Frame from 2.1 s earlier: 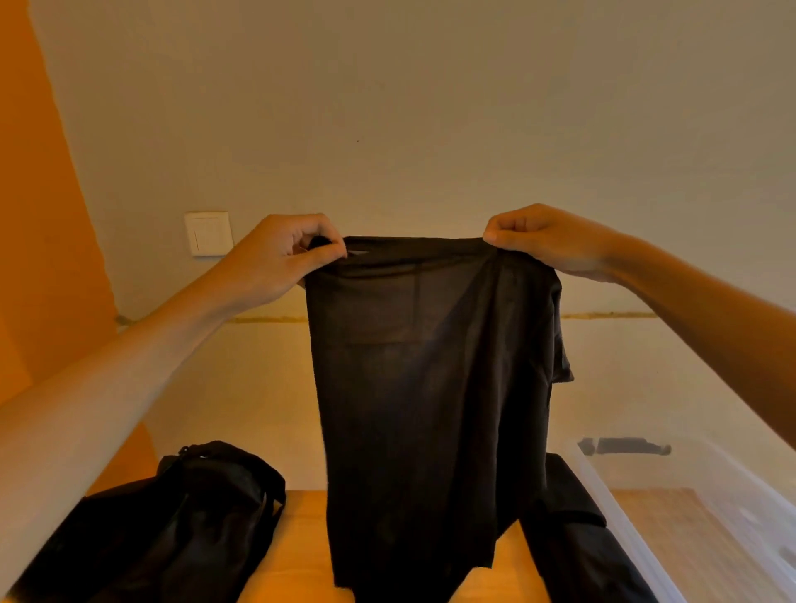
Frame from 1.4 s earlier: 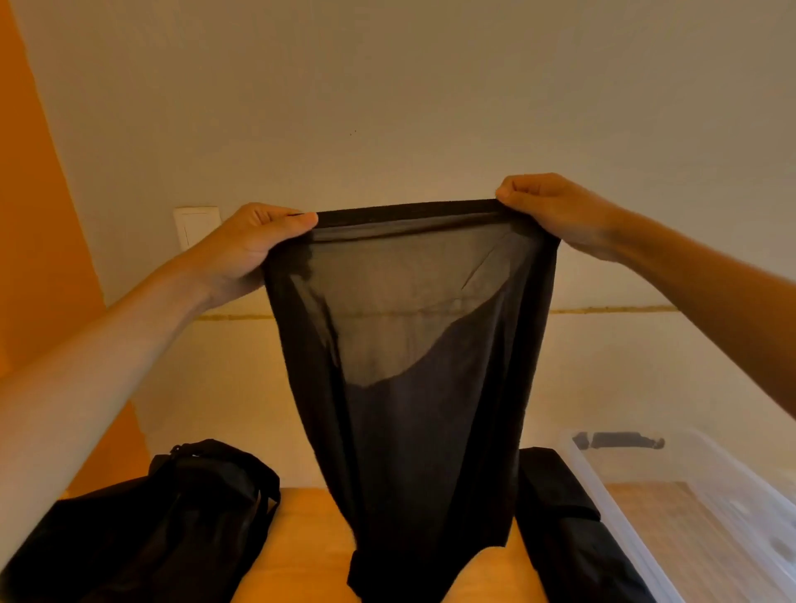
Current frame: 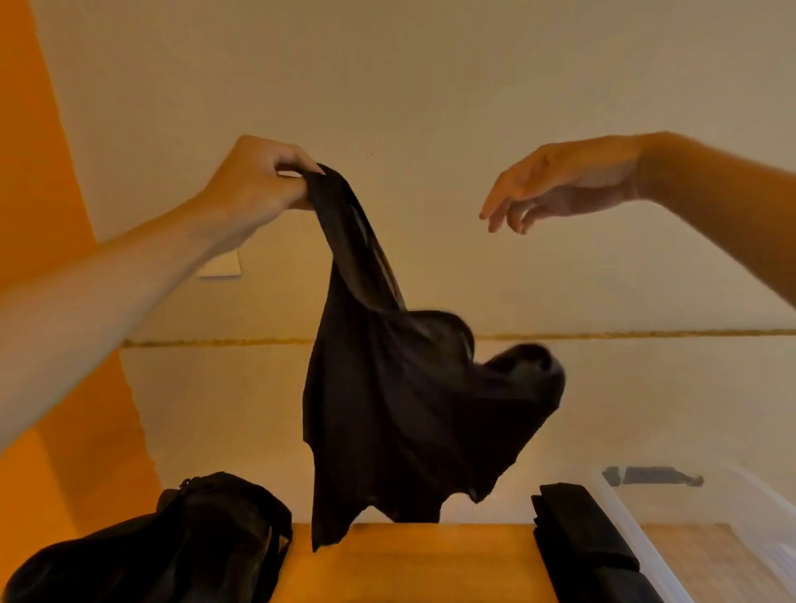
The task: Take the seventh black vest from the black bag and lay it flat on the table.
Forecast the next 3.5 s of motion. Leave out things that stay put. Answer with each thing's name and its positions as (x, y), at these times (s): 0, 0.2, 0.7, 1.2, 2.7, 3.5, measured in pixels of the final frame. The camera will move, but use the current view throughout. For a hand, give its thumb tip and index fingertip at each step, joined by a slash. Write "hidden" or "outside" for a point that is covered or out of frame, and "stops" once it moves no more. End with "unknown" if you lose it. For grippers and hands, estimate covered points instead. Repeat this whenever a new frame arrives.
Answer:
black sleeveless vest: (400, 398) (387, 402) (402, 418) (437, 371) (417, 361) (433, 523)
left hand: (325, 189)/(329, 185) (387, 220)/(398, 210) (400, 340)/(402, 328) (321, 294)/(329, 318) (277, 248)/(275, 236) (219, 496)/(223, 507)
right hand: (499, 203)/(485, 221) (426, 227)/(400, 201) (408, 191)/(409, 203) (518, 169)/(517, 184) (573, 229)/(571, 235) (678, 429)/(659, 436)

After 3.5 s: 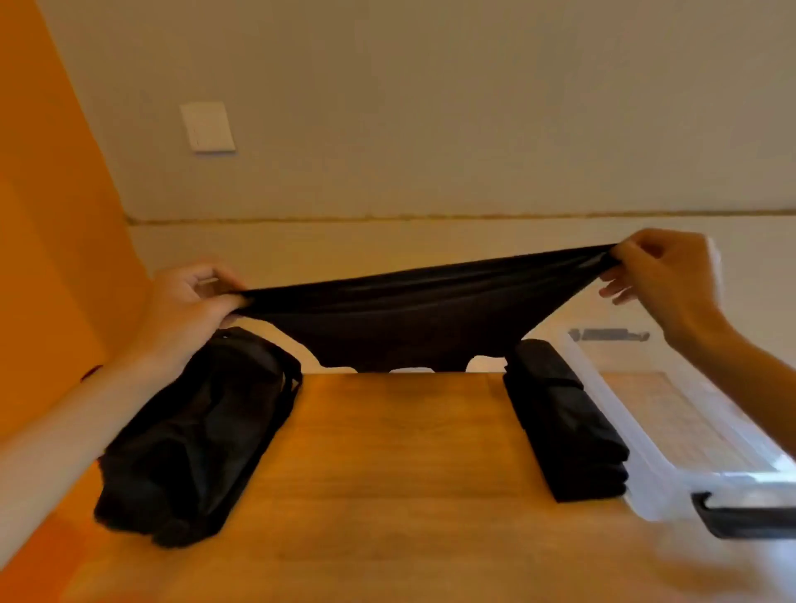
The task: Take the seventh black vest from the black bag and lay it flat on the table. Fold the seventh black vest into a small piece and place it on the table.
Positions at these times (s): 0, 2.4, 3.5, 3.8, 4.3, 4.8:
black sleeveless vest: (417, 317) (419, 552) (406, 477) (408, 465) stops
left hand: (245, 301)/(251, 299) outside (284, 432)/(274, 456) (300, 402)/(291, 422) (349, 413)/(346, 395) (355, 447)/(345, 413)
right hand: (619, 247)/(603, 254) outside (530, 416)/(538, 421) (518, 396)/(527, 399) (461, 408)/(456, 387) (520, 403)/(497, 381)

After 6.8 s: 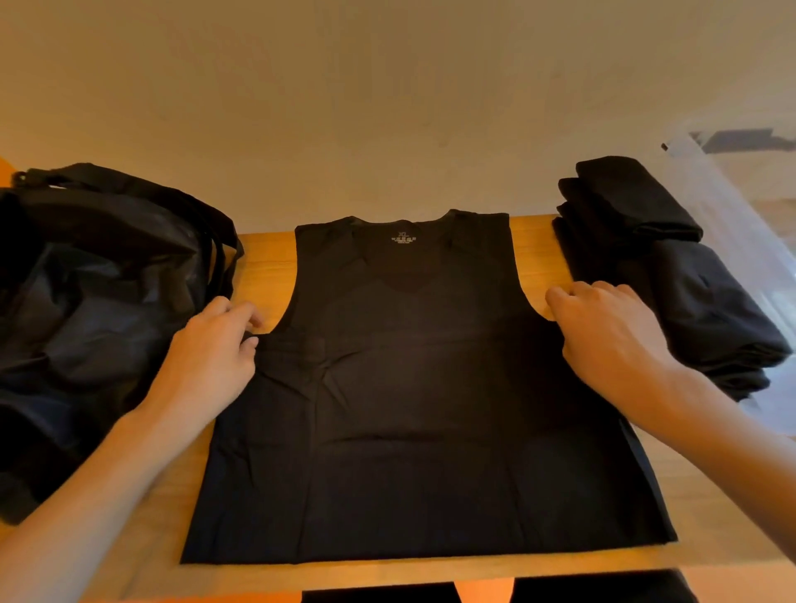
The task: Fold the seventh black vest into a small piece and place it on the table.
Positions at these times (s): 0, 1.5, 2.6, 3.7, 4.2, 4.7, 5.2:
black sleeveless vest: (417, 404) (415, 402) (412, 378) (412, 386) (411, 366) (412, 366) (419, 387)
left hand: (250, 339)/(258, 324) (230, 332)/(238, 320) (360, 364)/(335, 302) (337, 216)/(324, 244) (341, 190)/(344, 200) (329, 191)/(330, 190) (336, 301)/(329, 293)
right hand: (560, 326)/(551, 307) (576, 316)/(579, 314) (458, 341)/(464, 283) (450, 211)/(474, 222) (457, 180)/(466, 201) (463, 179)/(468, 189) (490, 290)/(488, 285)

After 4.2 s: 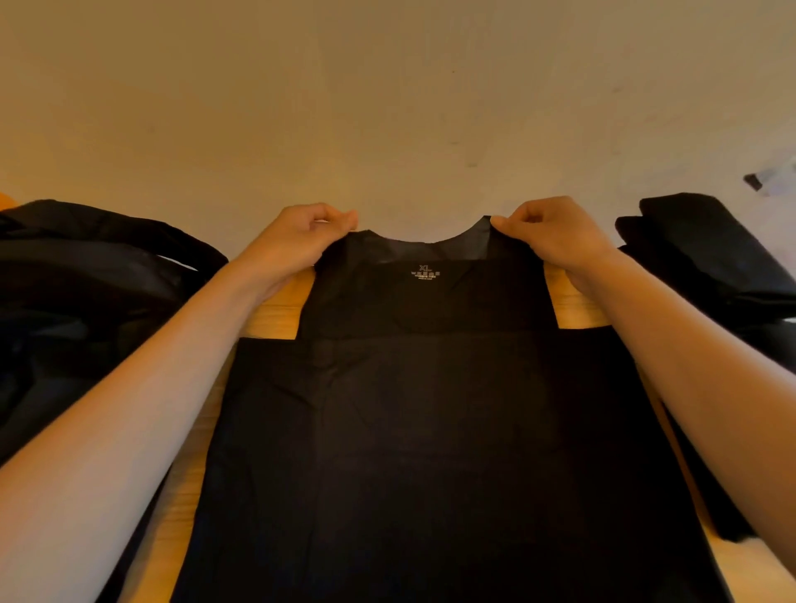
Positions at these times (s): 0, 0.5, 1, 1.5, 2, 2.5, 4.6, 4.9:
black sleeveless vest: (433, 435) (437, 445) (449, 489) (442, 485) (439, 485) (439, 485) outside outside
left hand: (355, 224)/(359, 234) (342, 230)/(344, 230) (349, 382)/(341, 368) (337, 457)/(335, 443) (402, 407)/(393, 339) (360, 412)/(331, 332) outside outside
right hand: (493, 214)/(501, 237) (504, 220)/(509, 230) (544, 377)/(537, 362) (543, 453)/(535, 439) (478, 396)/(476, 337) (512, 389)/(529, 321) outside outside

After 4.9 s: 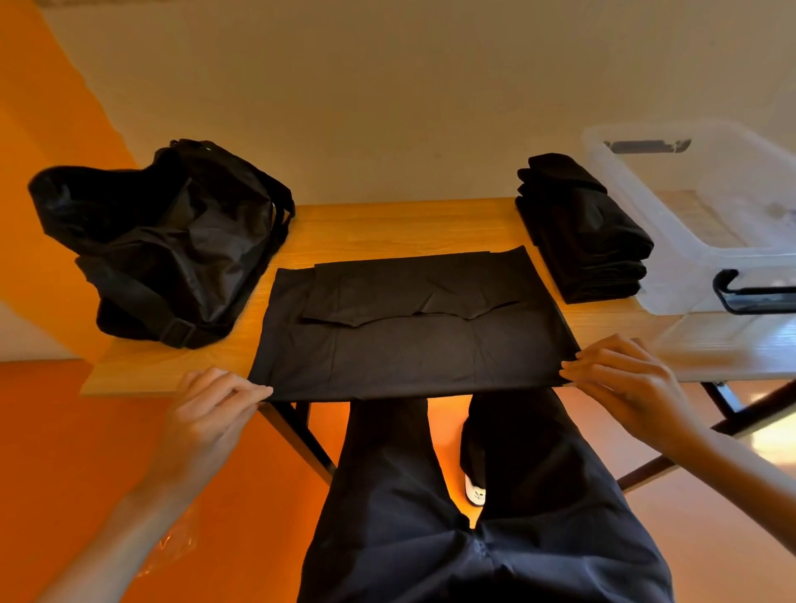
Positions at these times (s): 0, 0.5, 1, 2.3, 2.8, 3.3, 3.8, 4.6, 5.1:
black sleeveless vest: (410, 328) (410, 302) (409, 290) (400, 278) (407, 280) (421, 281) (430, 284) (449, 277) (452, 273)
left hand: (258, 394)/(264, 387) (265, 308)/(268, 299) (270, 279)/(275, 272) (397, 276)/(379, 249) (358, 277)/(336, 247) (373, 268)/(353, 237) (416, 274)/(391, 239) (456, 264)/(450, 227) (442, 341)/(460, 297)
right hand: (578, 380)/(565, 369) (557, 285)/(552, 287) (535, 252)/(539, 255) (399, 281)/(405, 254) (461, 265)/(475, 232) (465, 299)/(485, 262) (456, 316)/(460, 274) (445, 376)/(419, 315) (478, 400)/(448, 332)

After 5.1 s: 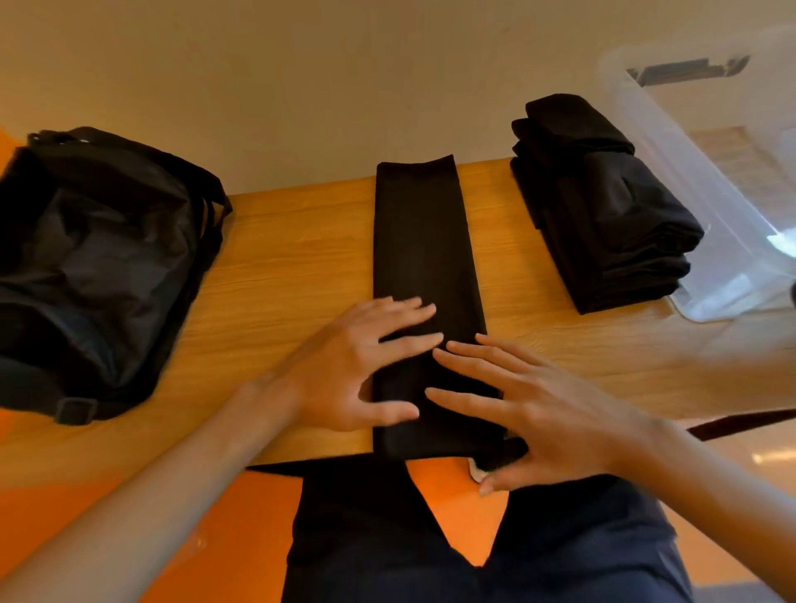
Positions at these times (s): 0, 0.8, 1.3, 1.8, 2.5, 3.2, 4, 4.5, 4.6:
black sleeveless vest: (428, 298) (424, 342) (416, 321) (417, 295) (418, 279) (413, 271) stops
left hand: (419, 400)/(441, 327) (397, 463)/(408, 455) (391, 421)/(392, 412) (374, 321)/(379, 335) (381, 284)/(384, 292) (398, 292)/(379, 265) (421, 334)/(396, 271) (364, 228)/(355, 210) (358, 200)/(349, 199)
right hand: (470, 475)/(427, 381) (498, 458)/(484, 440) (485, 404)/(477, 385) (468, 312)/(464, 331) (456, 276)/(461, 283) (441, 287)/(455, 262) (425, 321)/(432, 267) (437, 218)/(448, 193) (437, 190)/(448, 178)

